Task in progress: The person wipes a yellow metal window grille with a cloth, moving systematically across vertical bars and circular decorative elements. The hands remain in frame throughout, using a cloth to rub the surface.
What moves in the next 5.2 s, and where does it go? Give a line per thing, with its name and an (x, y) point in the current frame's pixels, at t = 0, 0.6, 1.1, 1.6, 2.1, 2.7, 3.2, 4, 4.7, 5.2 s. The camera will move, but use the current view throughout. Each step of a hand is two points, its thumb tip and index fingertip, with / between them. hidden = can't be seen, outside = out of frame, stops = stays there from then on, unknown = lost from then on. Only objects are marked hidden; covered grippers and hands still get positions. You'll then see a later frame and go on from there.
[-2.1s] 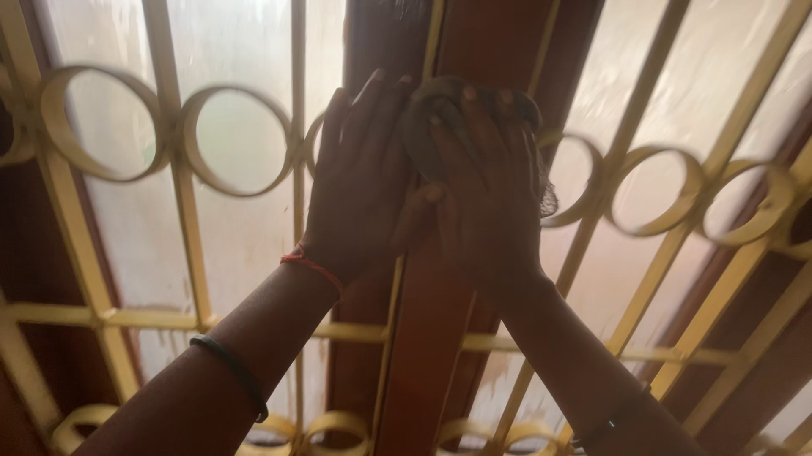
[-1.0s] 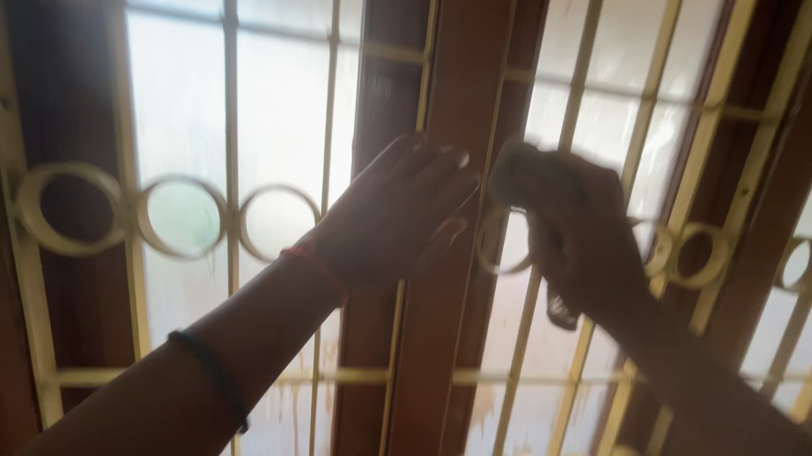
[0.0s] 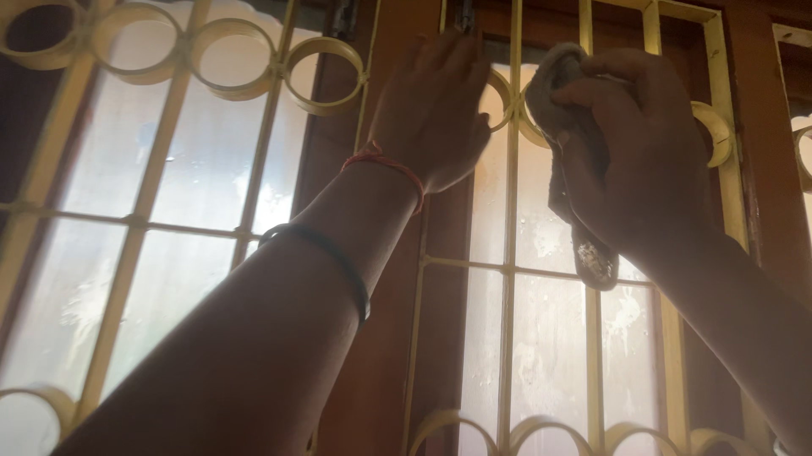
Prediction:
grey cleaning cloth: (565, 146) (452, 110) (530, 178) (452, 70) (492, 127) (488, 214) (555, 170) (566, 168) (571, 125) (591, 135)
left hand: (476, 121)/(476, 69) (443, 119)/(438, 81) (440, 123)/(431, 93) (444, 107)/(434, 109) (446, 115)/(434, 117) (455, 114)/(438, 105) (468, 155)/(462, 124) (498, 139)/(474, 128) (489, 142)/(472, 147) (497, 148)/(468, 141)
right hand: (561, 137)/(564, 94) (454, 96)/(455, 74) (470, 129)/(482, 120) (455, 78)/(458, 51) (476, 110)/(499, 77) (457, 168)/(468, 142) (566, 140)/(559, 127) (540, 155)/(557, 146) (551, 90)/(561, 102) (579, 128)/(600, 120)

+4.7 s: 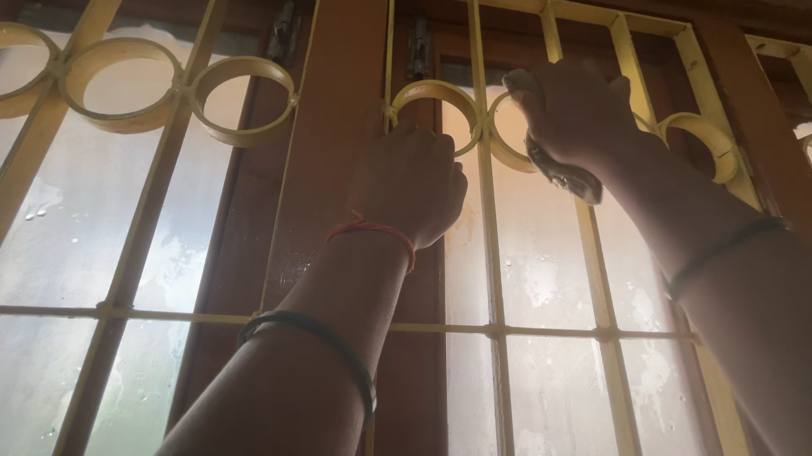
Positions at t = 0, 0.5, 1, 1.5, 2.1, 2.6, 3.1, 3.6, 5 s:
grey cleaning cloth: (548, 146) (574, 153) (614, 167) (662, 165) (650, 176) (725, 222) (681, 186) (777, 190) (761, 373)
left hand: (452, 167)/(432, 175) (462, 173)/(427, 167) (480, 169)/(451, 145) (616, 194)/(580, 128) (592, 194)/(569, 123) (613, 182)/(598, 127) (621, 187)/(599, 160) (620, 191)/(603, 158) (576, 309)/(594, 241)
right hand: (519, 106)/(533, 121) (558, 145)/(581, 136) (639, 192)/(634, 170) (662, 112)/(663, 90) (660, 121)/(643, 110) (693, 187)/(712, 182) (651, 117)/(668, 125) (752, 189)/(752, 161) (731, 343)/(726, 320)

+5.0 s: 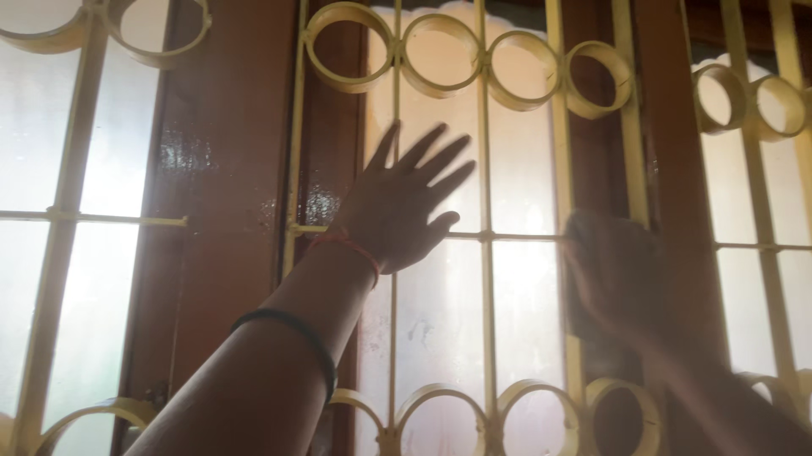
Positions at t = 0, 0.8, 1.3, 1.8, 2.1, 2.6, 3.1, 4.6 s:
grey cleaning cloth: (584, 260) (549, 201) (544, 200) (546, 238) (531, 273) (516, 272) (469, 178) (444, 266)
left hand: (456, 214)/(473, 158) (434, 213)/(421, 201) (434, 214)/(415, 206) (435, 212)/(415, 203) (435, 212)/(414, 205) (438, 213)/(417, 201) (433, 209)/(415, 190) (322, 177)/(323, 138)
right hand: (566, 238)/(571, 223) (539, 191)/(542, 156) (543, 170)/(542, 146) (533, 219)/(531, 187) (505, 251)/(499, 232) (522, 207)/(511, 220) (474, 145)/(493, 132) (416, 261)/(427, 261)

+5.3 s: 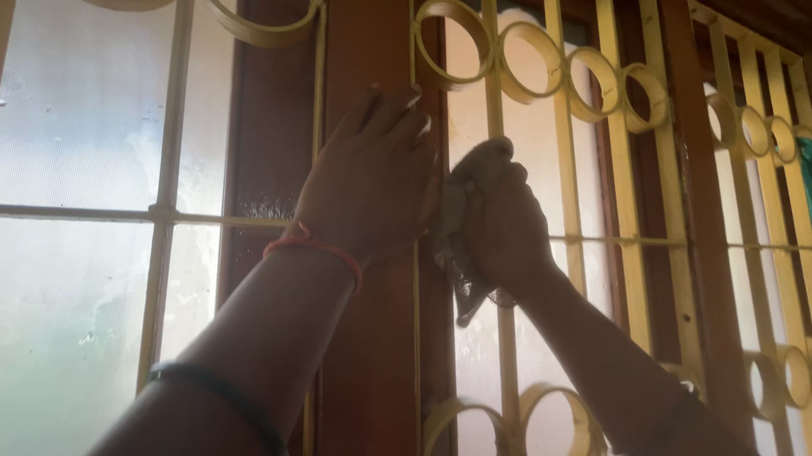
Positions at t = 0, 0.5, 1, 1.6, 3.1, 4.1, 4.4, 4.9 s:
grey cleaning cloth: (463, 215) (464, 168) (527, 217) (464, 293) (479, 388) (546, 420) outside outside
left hand: (436, 178)/(425, 151) (422, 174)/(418, 157) (423, 183)/(421, 139) (417, 200)/(411, 160) (455, 302)/(435, 243) (470, 292)/(435, 243) (486, 291)/(440, 251) (482, 296)/(439, 246)
right hand: (473, 184)/(497, 175) (472, 129)/(471, 128) (537, 185)/(520, 174) (440, 280)/(442, 238) (483, 359)/(489, 345) (563, 370)/(565, 336) (459, 428)/(457, 388) outside/(439, 440)

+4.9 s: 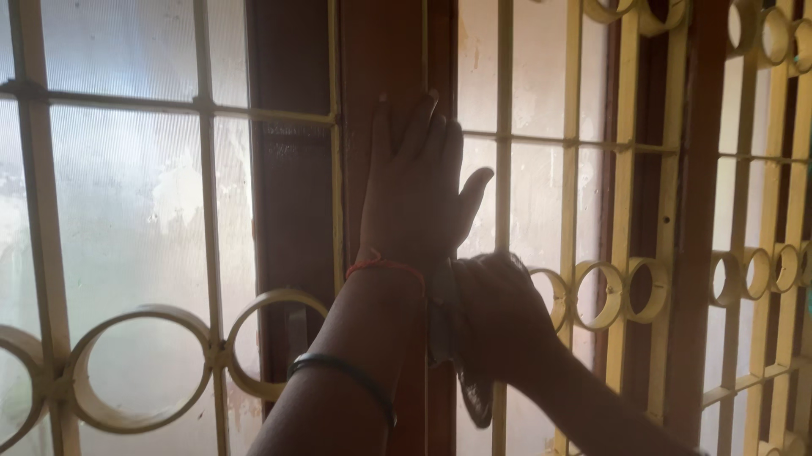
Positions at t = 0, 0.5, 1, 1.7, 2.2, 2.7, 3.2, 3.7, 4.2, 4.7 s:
grey cleaning cloth: (454, 329) (553, 275) (560, 203) (558, 229) (577, 287) (654, 254) (541, 262) (584, 301) (714, 304) (588, 278)
left hand: (487, 169)/(451, 126) (446, 176)/(444, 125) (443, 177)/(442, 123) (443, 174)/(447, 129) (456, 186)/(453, 125) (466, 186)/(457, 123) (462, 185)/(458, 122) (463, 178)/(460, 121) (481, 189)/(463, 123) (593, 181)/(606, 130)
right hand: (444, 299)/(447, 286) (561, 239)/(548, 224) (579, 172)/(606, 147) (551, 166)/(576, 162) (563, 239)/(577, 232) (681, 242)/(680, 220) (517, 267)/(518, 261) (573, 275)/(577, 294) (733, 222)/(731, 240) (578, 269)/(583, 240)

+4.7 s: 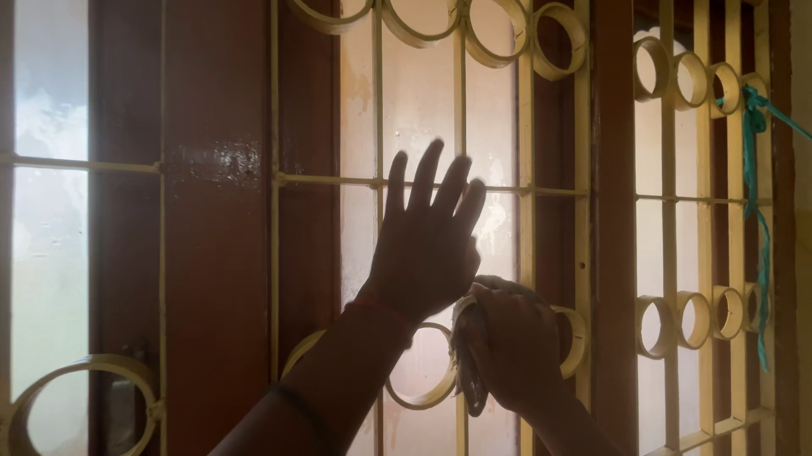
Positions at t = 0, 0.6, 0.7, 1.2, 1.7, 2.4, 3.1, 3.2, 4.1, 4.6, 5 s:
grey cleaning cloth: (476, 332) (490, 316) (499, 312) (525, 262) (533, 284) (557, 325) (572, 265) (575, 273) (575, 361) (546, 396) outside
left hand: (462, 230)/(468, 178) (477, 229)/(473, 173) (476, 229)/(474, 173) (475, 227)/(474, 171) (470, 230)/(476, 172) (490, 280)/(483, 242) (493, 291)/(488, 293) (495, 295)/(488, 298) (500, 309)/(489, 312) (503, 322)/(490, 309) (503, 339)/(485, 302)
right hand: (465, 323)/(473, 289) (470, 330)/(476, 303) (478, 331)/(485, 299) (528, 281)/(508, 253) (533, 303)/(515, 288) (530, 339)/(546, 295) (583, 303)/(561, 268) (583, 312)/(562, 279) (588, 388)/(579, 352) (520, 433)/(554, 394) outside/(537, 424)

